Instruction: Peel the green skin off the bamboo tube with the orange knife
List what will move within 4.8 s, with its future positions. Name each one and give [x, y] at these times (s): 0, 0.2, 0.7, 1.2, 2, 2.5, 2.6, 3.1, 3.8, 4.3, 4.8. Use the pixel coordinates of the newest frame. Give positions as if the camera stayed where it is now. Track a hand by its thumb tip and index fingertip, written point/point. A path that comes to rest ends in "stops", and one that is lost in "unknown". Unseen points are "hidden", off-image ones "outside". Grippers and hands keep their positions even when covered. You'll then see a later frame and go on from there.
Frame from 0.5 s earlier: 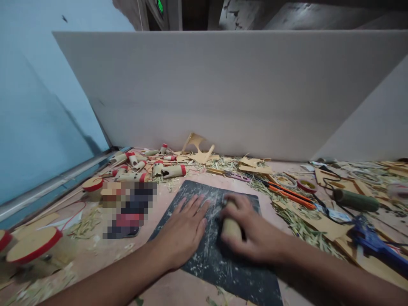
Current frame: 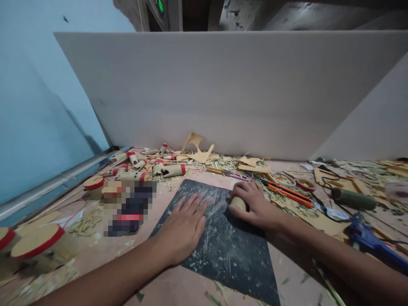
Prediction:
short pale bamboo tube: [238, 204] [229, 242] [220, 245] [233, 241] [249, 212] [248, 222] [250, 212] [246, 256] [245, 218] [247, 213] [246, 211]
left hand: [207, 219]/[209, 202] [206, 219]/[209, 203] [205, 219]/[209, 203] [205, 219]/[208, 203] [205, 219]/[209, 203] [199, 226]/[221, 209] [199, 228]/[224, 215] [217, 241]/[226, 216] stops
right hand: [226, 228]/[225, 217] [224, 240]/[221, 224] [219, 241]/[217, 224] [228, 238]/[227, 223] [239, 238]/[239, 218] [241, 234]/[240, 215] [241, 229]/[240, 211] [237, 257]/[236, 235] [235, 235]/[236, 220] [236, 238]/[235, 223] [239, 227]/[237, 196]

